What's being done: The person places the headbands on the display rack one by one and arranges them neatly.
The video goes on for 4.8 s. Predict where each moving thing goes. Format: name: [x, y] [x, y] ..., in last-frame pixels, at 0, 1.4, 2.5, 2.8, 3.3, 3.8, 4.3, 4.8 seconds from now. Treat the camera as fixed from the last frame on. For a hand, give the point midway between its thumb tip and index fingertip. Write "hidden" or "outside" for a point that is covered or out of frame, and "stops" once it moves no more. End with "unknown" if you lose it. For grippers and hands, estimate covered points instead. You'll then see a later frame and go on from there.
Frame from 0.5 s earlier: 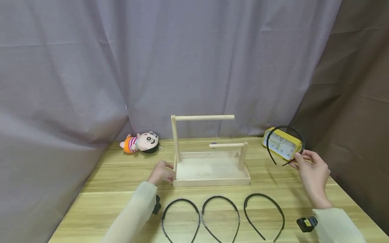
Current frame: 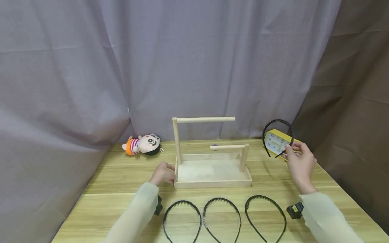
black toothed headband: [278, 136] [246, 125] [232, 125] [229, 126] [223, 126] [215, 127] [211, 126] [207, 126]
right hand: [293, 144] [260, 133] [243, 133] [240, 135] [234, 135] [227, 135] [222, 135] [217, 135]

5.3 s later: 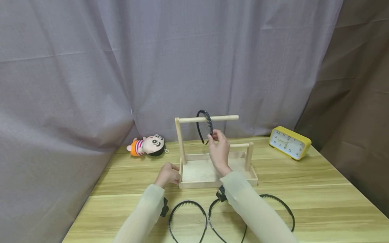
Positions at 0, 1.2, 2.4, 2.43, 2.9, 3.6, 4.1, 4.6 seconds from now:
black toothed headband: [205, 126] [192, 128] [186, 131] stops
right hand: [215, 134] [202, 137] [205, 143] [206, 144] [212, 150] [222, 165] [232, 173] [249, 180]

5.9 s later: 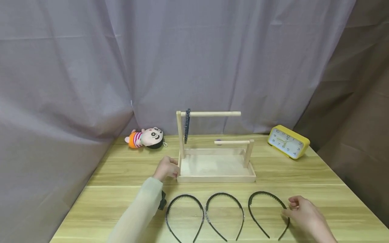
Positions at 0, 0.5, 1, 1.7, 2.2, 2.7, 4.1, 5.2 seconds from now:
black toothed headband: [269, 213] [268, 212] [268, 200] [267, 180] [272, 165] [272, 154] [260, 137] [259, 128]

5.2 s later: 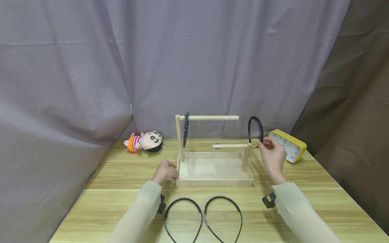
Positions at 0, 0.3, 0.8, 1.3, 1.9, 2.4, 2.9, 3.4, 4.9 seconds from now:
black toothed headband: [256, 132] [254, 129] [251, 125] [249, 123] [241, 123] [235, 123] [228, 124] [221, 124] [202, 127]
right hand: [266, 140] [265, 137] [261, 133] [258, 132] [250, 132] [244, 133] [237, 133] [230, 134] [211, 135]

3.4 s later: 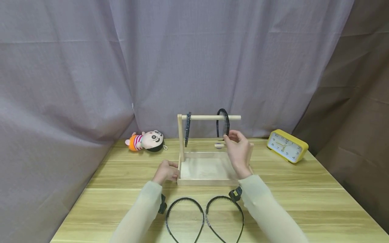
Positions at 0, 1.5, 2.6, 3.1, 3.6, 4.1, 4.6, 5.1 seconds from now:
black toothed headband: [223, 124] [204, 127] [198, 128] stops
right hand: [232, 133] [213, 135] [208, 136] [217, 147] [225, 159] [231, 173] [238, 187] [246, 207]

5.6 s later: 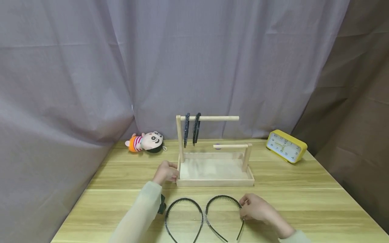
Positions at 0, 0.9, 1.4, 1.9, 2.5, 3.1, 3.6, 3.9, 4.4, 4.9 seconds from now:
black headband with silver trim: [225, 217] [221, 199] [219, 178] [214, 168] [213, 161] [215, 157] [217, 156] [220, 155] [223, 155] [228, 155]
right hand: [246, 208] [243, 192] [240, 177] [234, 169] [231, 163] [232, 160] [233, 160] [235, 160] [237, 160] [241, 161]

